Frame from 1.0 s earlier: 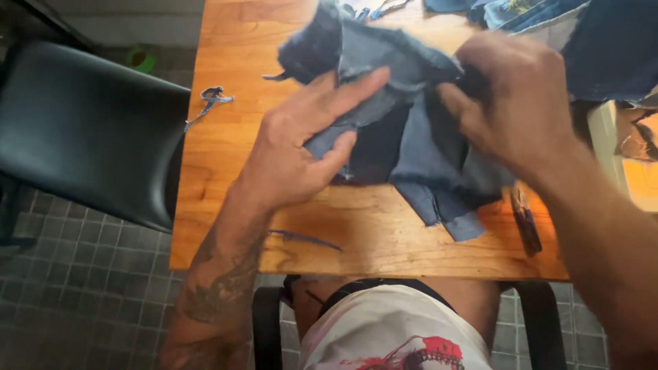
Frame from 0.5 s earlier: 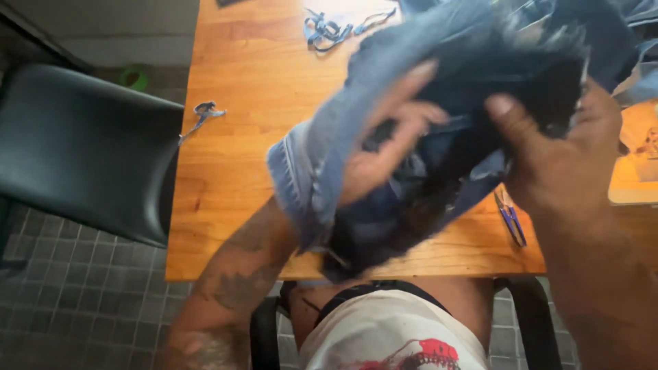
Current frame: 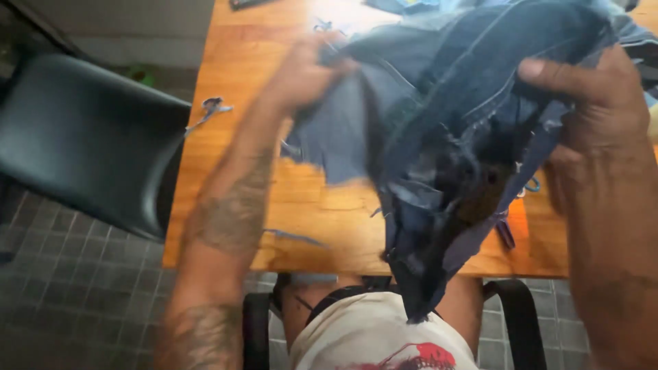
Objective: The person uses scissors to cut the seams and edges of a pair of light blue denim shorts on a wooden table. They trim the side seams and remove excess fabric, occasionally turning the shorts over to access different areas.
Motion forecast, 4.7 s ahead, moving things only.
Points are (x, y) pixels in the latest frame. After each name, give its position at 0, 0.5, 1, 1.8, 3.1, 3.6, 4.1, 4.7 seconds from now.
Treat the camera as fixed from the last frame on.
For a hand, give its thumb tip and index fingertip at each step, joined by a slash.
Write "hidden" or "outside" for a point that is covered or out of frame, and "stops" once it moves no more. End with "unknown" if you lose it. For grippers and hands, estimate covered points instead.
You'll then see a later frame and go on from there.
patchwork denim shorts: (452, 139) (462, 152) (402, 158) (399, 142) (371, 140) (381, 148) (386, 90) (372, 127)
right hand: (522, 62)/(532, 30) (545, 137)/(543, 87) (454, 161)/(461, 142) (469, 137)/(466, 146) (425, 169)/(393, 186) (427, 109)/(436, 108) unknown

